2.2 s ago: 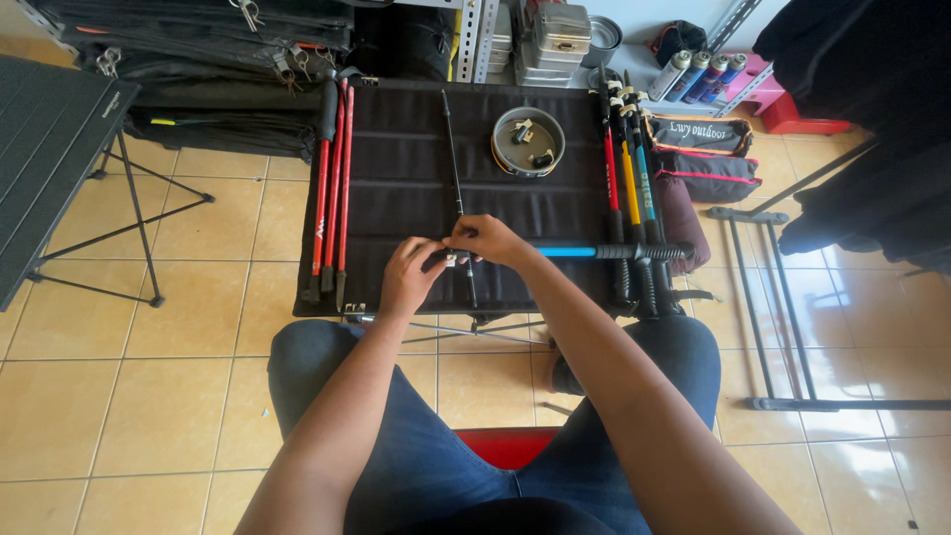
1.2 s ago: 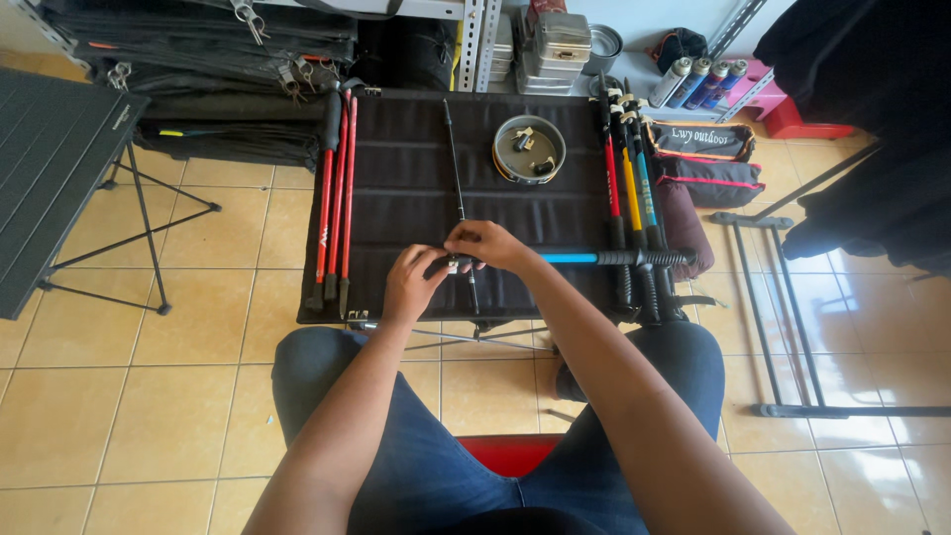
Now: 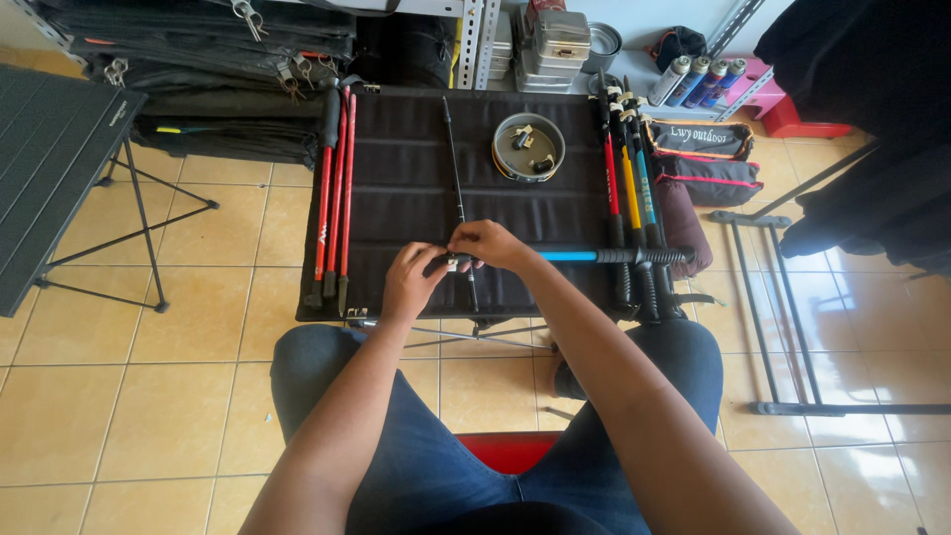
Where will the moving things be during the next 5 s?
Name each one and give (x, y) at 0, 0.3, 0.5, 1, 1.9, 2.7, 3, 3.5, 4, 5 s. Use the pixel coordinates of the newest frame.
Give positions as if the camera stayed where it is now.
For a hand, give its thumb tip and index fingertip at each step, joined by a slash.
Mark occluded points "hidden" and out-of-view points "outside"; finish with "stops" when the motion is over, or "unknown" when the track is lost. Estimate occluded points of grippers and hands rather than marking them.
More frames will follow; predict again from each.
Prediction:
right hand: (448, 246)/(451, 250) (447, 245)/(452, 250) (449, 247)/(451, 250) (448, 243)/(447, 246) (449, 248)/(453, 248) (448, 243)/(449, 246) (449, 245)/(456, 248) (451, 245)/(453, 247) (449, 246)/(448, 238) (444, 270)/(444, 242)

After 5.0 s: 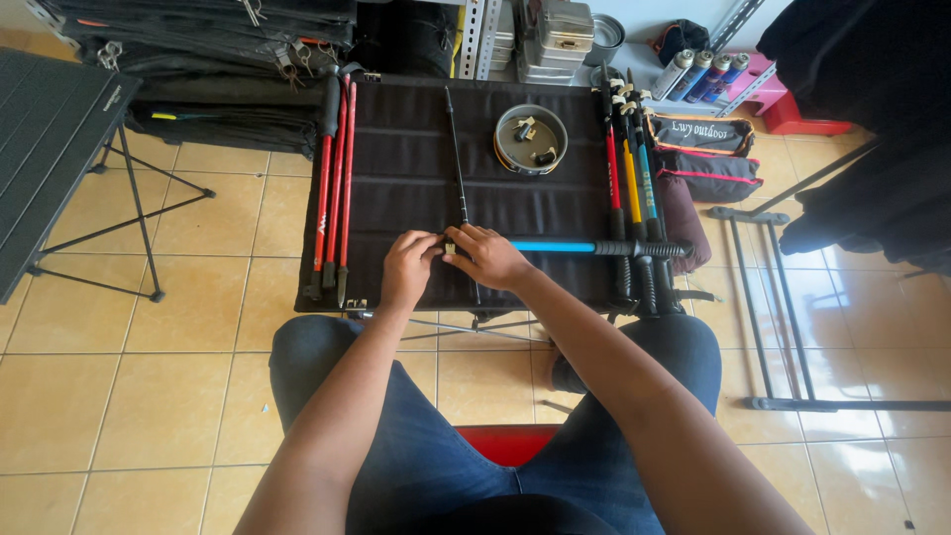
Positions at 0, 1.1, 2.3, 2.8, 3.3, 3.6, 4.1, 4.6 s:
blue trekking pole with black grip: (557, 247) (557, 247) (592, 233) (614, 238) stops
thin black pole section: (462, 193) (462, 193) (462, 193) (445, 183) (451, 172) (394, 152) (329, 227) (341, 231)
left hand: (442, 249)/(441, 238) (441, 248)/(435, 233) (457, 246)/(473, 244) (475, 219)/(482, 215) (476, 203)/(498, 192) (462, 184)/(495, 169) (422, 230)/(446, 211) (429, 235)/(449, 220)
right hand: (443, 259)/(444, 231) (453, 250)/(451, 240) (510, 226)/(504, 210) (540, 228)/(537, 213) (543, 224)/(540, 209) (545, 224)/(541, 209) (544, 239)/(538, 222) (539, 240)/(534, 224)

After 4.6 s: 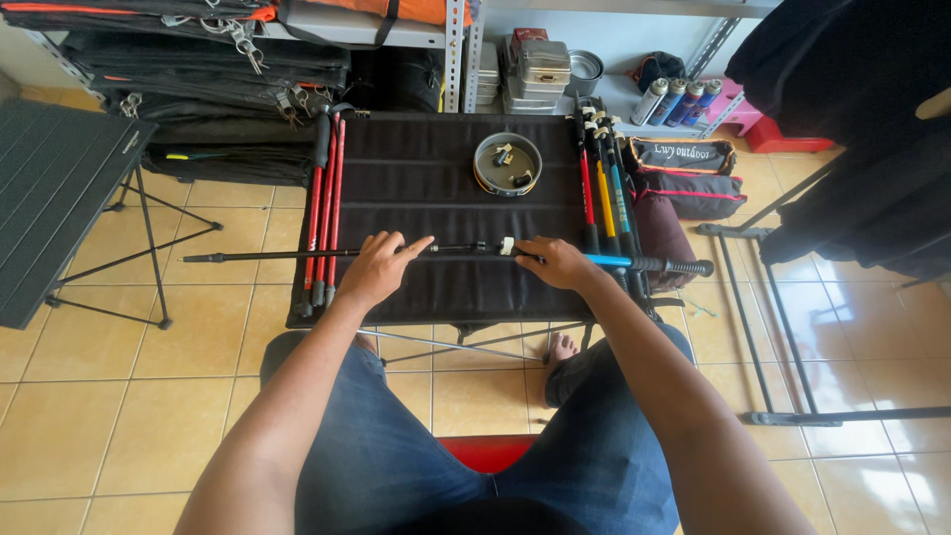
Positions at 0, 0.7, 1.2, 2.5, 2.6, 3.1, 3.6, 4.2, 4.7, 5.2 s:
blue trekking pole with black grip: (587, 257) (589, 259) (587, 260) (584, 257) (591, 258) (572, 262) (604, 265) (562, 260) stops
thin black pole section: (330, 254) (324, 251) (332, 246) (375, 262) (386, 260) (422, 260) (441, 255) (417, 253) hidden hidden
left hand: (413, 256)/(430, 242) (419, 256)/(426, 248) (422, 257)/(430, 250) (422, 267)/(424, 250) (403, 268)/(406, 255) (449, 270)/(448, 256) (349, 252)/(347, 244) (429, 258)/(425, 247) (439, 274)/(437, 256) (446, 277)/(441, 262)
right hand: (517, 258)/(512, 244) (513, 260)/(508, 247) (514, 263)/(509, 250) (506, 265)/(502, 253) (512, 265)/(508, 252) (494, 267)/(490, 253) (525, 266)/(521, 253) (481, 264)/(477, 251) (485, 269)/(483, 258) (484, 272)/(482, 260)

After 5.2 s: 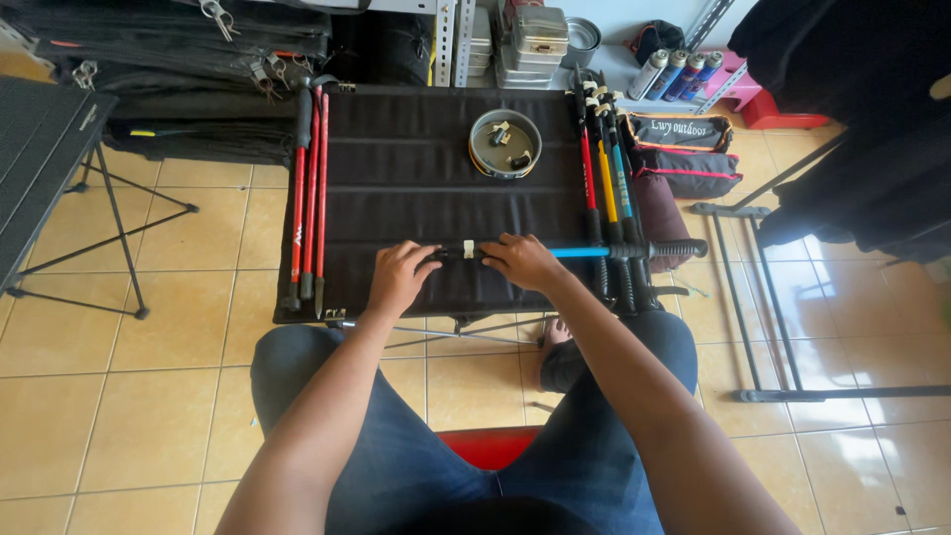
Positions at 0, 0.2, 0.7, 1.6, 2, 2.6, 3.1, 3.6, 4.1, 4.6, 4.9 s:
black pole clamp with cream lever: (502, 137) (502, 137) (502, 137) (502, 137) (491, 151) (498, 155) (503, 156) (499, 150) (441, 226) (448, 245) (476, 235)
right hand: (482, 260)/(480, 248) (481, 256)/(477, 244) (498, 200)/(502, 196) (492, 180)/(501, 179) (502, 159)/(491, 142) (502, 170)/(505, 154) (507, 163)/(508, 160) (499, 167)/(507, 160) (449, 230)/(442, 220) (452, 240)/(451, 234) (475, 242)/(474, 228)

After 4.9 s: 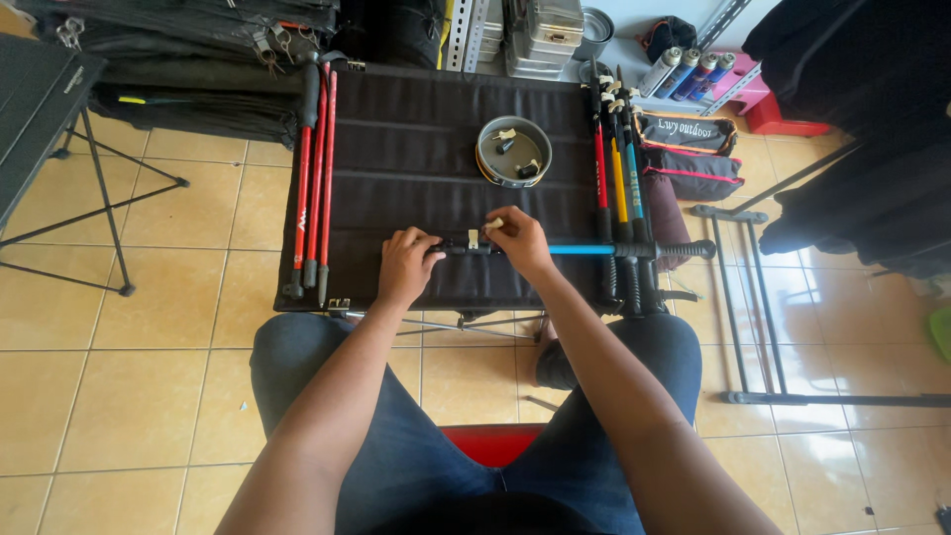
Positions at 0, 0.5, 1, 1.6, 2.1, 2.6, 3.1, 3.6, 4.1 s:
black pole clamp with cream lever: (492, 226) (486, 239) (466, 258) (443, 249) stops
small black plastic sleeve: (504, 146) (504, 146) (504, 146) (504, 146) (504, 146) (504, 146) (504, 144) (489, 155) (473, 197)
right hand: (486, 232)/(485, 217) (480, 245)/(485, 235) (456, 259)/(459, 252) (444, 253)/(448, 260) (441, 261)/(451, 248) (515, 157)/(505, 139) (505, 156)/(502, 141) (487, 168)/(495, 157) (471, 208)/(468, 190)

